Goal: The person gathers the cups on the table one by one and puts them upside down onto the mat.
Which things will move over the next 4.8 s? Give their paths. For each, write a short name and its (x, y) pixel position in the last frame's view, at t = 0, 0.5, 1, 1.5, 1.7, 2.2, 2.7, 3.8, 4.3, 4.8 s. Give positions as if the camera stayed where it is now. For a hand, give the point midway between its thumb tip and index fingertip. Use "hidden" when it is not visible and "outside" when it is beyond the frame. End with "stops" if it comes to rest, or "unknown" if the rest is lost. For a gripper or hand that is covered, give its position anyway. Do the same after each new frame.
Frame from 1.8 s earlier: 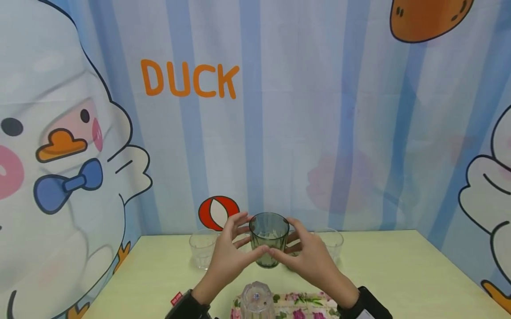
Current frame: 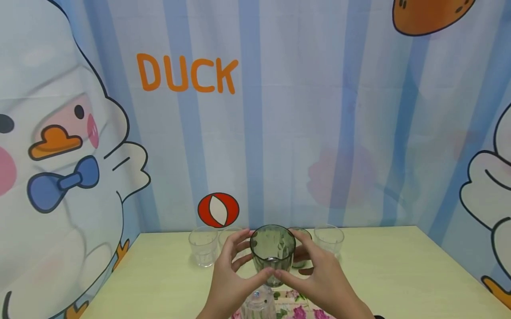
left hand: (261, 238) (262, 239) (265, 241) (269, 246) (268, 246) (266, 244) (264, 243) (262, 246) (258, 242) (256, 241)
right hand: (276, 242) (278, 243) (282, 240) stops

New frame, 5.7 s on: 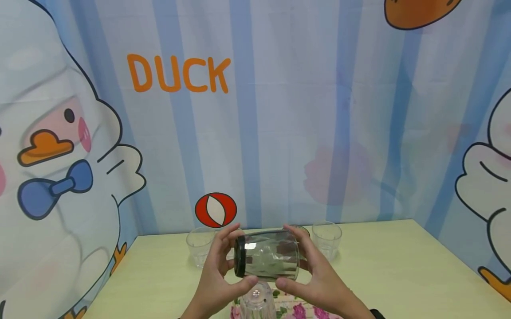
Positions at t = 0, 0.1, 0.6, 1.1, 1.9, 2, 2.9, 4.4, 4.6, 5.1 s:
green tinted glass cup: (267, 255) (267, 255) (266, 257) (266, 258) (265, 260) (264, 261) (264, 264) (265, 271) stops
right hand: (277, 241) (277, 241) (276, 244) (275, 245) (272, 247) (271, 248) (268, 252) (263, 258) stops

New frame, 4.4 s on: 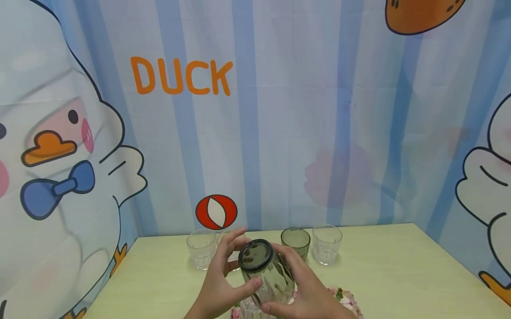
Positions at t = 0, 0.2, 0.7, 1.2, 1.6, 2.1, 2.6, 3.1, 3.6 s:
green tinted glass cup: (266, 273) (266, 273) (266, 272) (267, 270) (267, 270) (267, 273) (269, 277) (269, 277) (263, 283)
left hand: (253, 242) (253, 242) (253, 242) (256, 242) (255, 243) (255, 244) (258, 246) (260, 248) (256, 257)
right hand: (264, 260) (264, 260) (263, 260) (266, 256) (266, 256) (270, 251) (271, 252) (271, 252) (265, 260)

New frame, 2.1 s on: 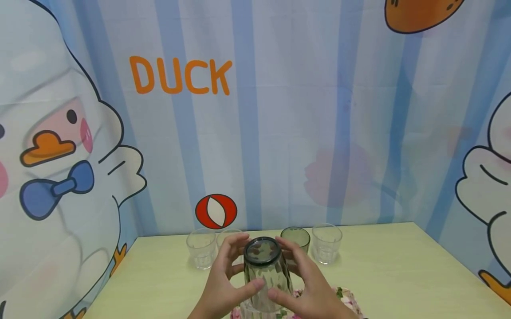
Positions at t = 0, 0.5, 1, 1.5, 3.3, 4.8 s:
green tinted glass cup: (267, 273) (268, 276) (269, 276) (262, 283) hidden hidden
left hand: (255, 244) (258, 246) (260, 248) (255, 257) (250, 318) unknown
right hand: (270, 250) (271, 251) (271, 252) (264, 260) unknown

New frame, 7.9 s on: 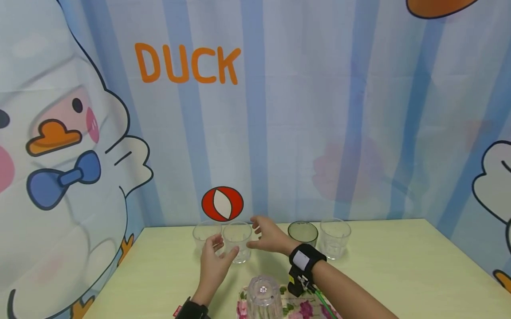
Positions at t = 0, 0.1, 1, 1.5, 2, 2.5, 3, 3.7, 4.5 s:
clear faceted glass cup: (237, 242) (237, 242) (238, 242) (237, 242) (238, 243) (240, 242) (243, 240) (248, 232) (253, 232)
left hand: (231, 235) (231, 236) (233, 237) (234, 236) (234, 236) (236, 234) (238, 231) (242, 226) (246, 224)
right hand: (248, 226) (247, 227) (243, 229) (242, 230) (242, 230) (244, 228) (247, 225) (251, 220) (257, 219)

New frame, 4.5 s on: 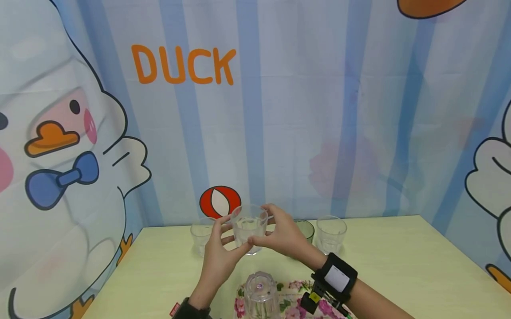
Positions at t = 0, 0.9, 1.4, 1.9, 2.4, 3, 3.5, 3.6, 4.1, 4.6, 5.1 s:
clear faceted glass cup: (250, 229) (258, 232) (265, 236) (273, 243) (276, 245) (275, 242) (274, 234) (273, 233) (271, 233) (268, 231) (266, 231)
left hand: (243, 222) (252, 224) (258, 228) (266, 234) (268, 236) (263, 235) (260, 235) (261, 236) (263, 238) (258, 237) (252, 233)
right hand: (254, 217) (262, 219) (268, 223) (276, 229) (278, 231) (280, 228) (284, 221) (285, 220) (284, 220) stops

